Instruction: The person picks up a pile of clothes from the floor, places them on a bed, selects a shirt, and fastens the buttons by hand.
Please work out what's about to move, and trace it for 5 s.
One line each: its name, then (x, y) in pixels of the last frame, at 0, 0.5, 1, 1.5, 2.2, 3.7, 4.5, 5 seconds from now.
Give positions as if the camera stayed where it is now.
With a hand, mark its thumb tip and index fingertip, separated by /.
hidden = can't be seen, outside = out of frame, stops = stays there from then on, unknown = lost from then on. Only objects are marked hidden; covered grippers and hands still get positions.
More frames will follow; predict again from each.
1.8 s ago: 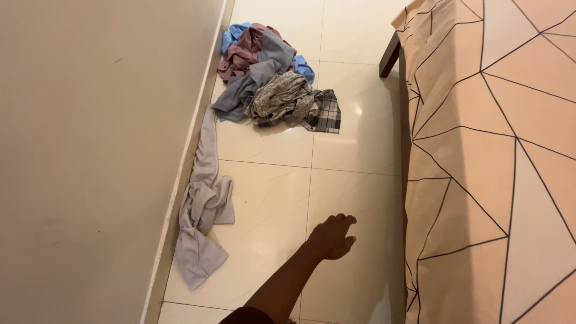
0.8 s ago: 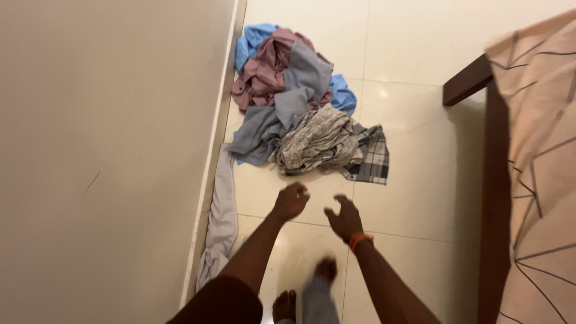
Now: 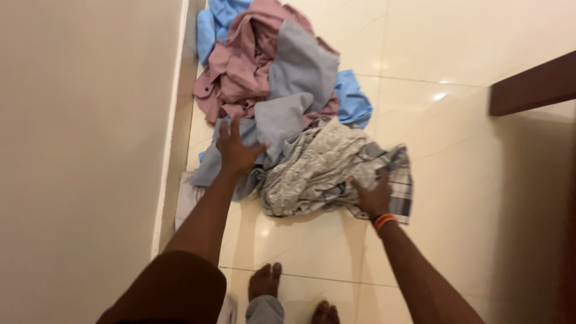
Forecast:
pile of mixed clothes: (284, 103) (287, 89) (336, 68) (359, 67) (350, 101) (468, 107) (427, 133) (472, 153)
beige leaf-print shirt: (315, 169) (315, 140) (339, 132) (378, 159) (390, 148) (546, 112) (474, 178) (549, 225)
left hand: (268, 148)/(237, 118) (256, 110)/(218, 82) (308, 114)/(309, 107) (325, 123)/(297, 93) (346, 89)/(331, 66) (480, 91)/(447, 79) (441, 129)/(439, 100) (365, 185)/(366, 163)
right hand: (348, 182)/(382, 171) (359, 149)/(391, 140) (371, 146)/(355, 138) (413, 144)/(427, 107) (409, 155)/(409, 147) (441, 117)/(463, 110) (519, 172)/(573, 185) (491, 215)/(530, 228)

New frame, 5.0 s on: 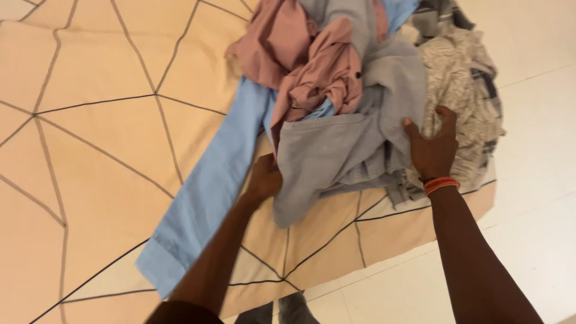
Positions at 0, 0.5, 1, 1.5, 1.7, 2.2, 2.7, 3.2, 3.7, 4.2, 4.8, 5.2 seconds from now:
pile of mixed clothes: (356, 95) (317, 115) (417, 104) stops
beige leaf-print shirt: (455, 103) (385, 118) (154, 222) (154, 191) (138, 201) (100, 242) (122, 243) (191, 202) (170, 202) (171, 239) (208, 243) (130, 319)
left hand: (303, 185)/(287, 164) (348, 197)/(342, 175) (134, 293)/(128, 283) (127, 274)/(92, 269) (128, 266)/(119, 265) (117, 291)/(101, 274) (147, 282)/(133, 277) (112, 261)/(106, 265) (117, 265)/(113, 268) (131, 284)/(129, 289) (121, 306)/(123, 311) outside
right hand: (407, 123)/(437, 109) (319, 82)/(333, 50) (49, 244)/(5, 201) (125, 230)/(132, 208) (127, 223)/(135, 217) (111, 238)/(110, 233) (120, 253)/(120, 247) (158, 260)/(150, 241) (165, 257)/(162, 248) (161, 292)/(153, 280) (180, 299)/(177, 294) (257, 279)/(273, 279)

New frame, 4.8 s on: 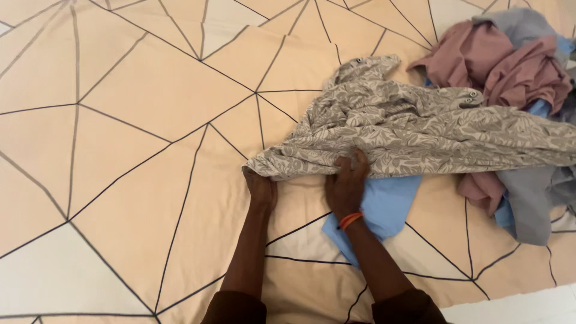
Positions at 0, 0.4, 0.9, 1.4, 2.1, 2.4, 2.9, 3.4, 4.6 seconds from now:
beige leaf-print shirt: (400, 128) (400, 122) (330, 60) (308, 136) (304, 172) (300, 210) (293, 218) (298, 226) (298, 235)
left hand: (262, 164)/(261, 170) (235, 117)/(228, 124) outside (295, 189)/(280, 167) (354, 263)/(350, 257) (360, 267)/(357, 260) (346, 221)/(338, 206) (354, 249)/(342, 245) (345, 249)/(359, 231)
right hand: (333, 171)/(344, 161) (475, 141)/(491, 143) (411, 112)/(426, 103) (388, 211)/(396, 205) (413, 198)/(407, 205) (371, 231)/(371, 225) (354, 215)/(347, 201) (359, 230)/(358, 221) (363, 230)/(359, 224)

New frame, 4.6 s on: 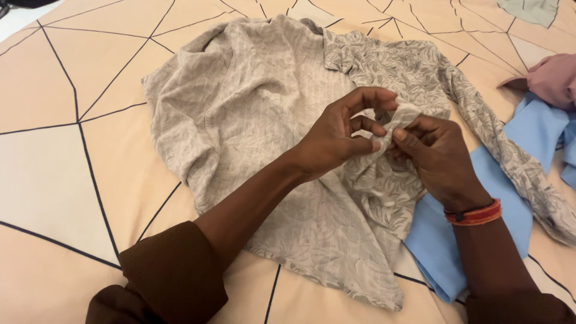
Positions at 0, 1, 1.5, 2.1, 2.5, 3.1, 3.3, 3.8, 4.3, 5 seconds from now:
beige leaf-print shirt: (297, 144) (299, 142) (298, 143) (295, 142) (293, 144) (297, 144) (298, 141) (300, 145) (309, 140) (353, 133)
left hand: (373, 148)/(391, 100) (369, 139)/(380, 122) (366, 147)/(372, 135) (374, 129)/(382, 126) (373, 116)/(378, 113) (376, 125)/(372, 140) (374, 122)/(374, 136) (376, 120)/(376, 119) (372, 127)/(375, 118) (337, 151)/(345, 128)
right hand: (399, 132)/(392, 135) (400, 124)/(391, 138) (413, 122)/(416, 121) (397, 132)/(398, 118) (381, 147)/(375, 140) (384, 138)/(383, 141) (384, 129)/(390, 131) (381, 129)/(378, 124) (393, 119)/(388, 128) (392, 126)/(393, 136)

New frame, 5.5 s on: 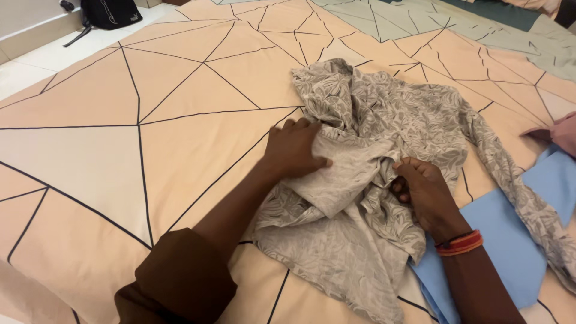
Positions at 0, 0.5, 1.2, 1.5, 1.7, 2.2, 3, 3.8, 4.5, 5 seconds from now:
left hand: (330, 164)/(323, 123) (302, 153)/(297, 127) (371, 202)/(360, 202) (373, 198)/(370, 181) (369, 193)/(367, 183) (358, 179)/(361, 179) (364, 178)/(361, 176) (364, 167)/(355, 171) (360, 165)/(359, 166) (357, 166)/(358, 161)
right hand: (395, 166)/(395, 176) (390, 168)/(391, 178) (388, 175)/(392, 186) (381, 181)/(385, 193) (379, 182)/(382, 190) (376, 186)/(376, 189) (375, 181)/(375, 183) (364, 178)/(368, 177) (362, 174)/(367, 175) (360, 177)/(364, 173)

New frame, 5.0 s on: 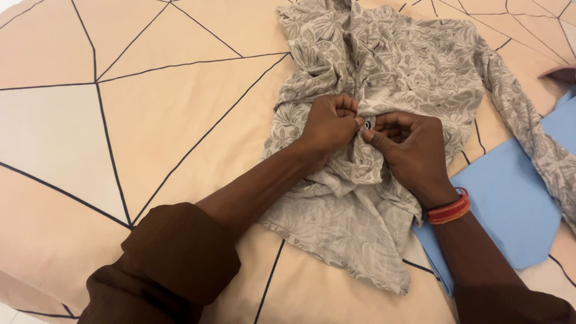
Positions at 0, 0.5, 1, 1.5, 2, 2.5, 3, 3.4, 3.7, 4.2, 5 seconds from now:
left hand: (362, 120)/(364, 114) (367, 118)/(363, 100) (372, 122)/(366, 101) (398, 188)/(404, 175) (390, 146)/(381, 125) (339, 186)/(325, 152) (309, 55)/(315, 54) (338, 110)/(351, 92) (333, 131)/(364, 94) (349, 127)/(359, 114) (356, 127)/(355, 120)
right hand: (366, 134)/(371, 128) (373, 132)/(378, 122) (386, 117)/(381, 122) (439, 110)/(439, 124) (408, 147)/(426, 129) (503, 69)/(499, 80) (458, 90)/(476, 97) (383, 159)/(390, 163) (455, 115)/(438, 112) (426, 167)/(434, 146) (409, 181)/(407, 185)

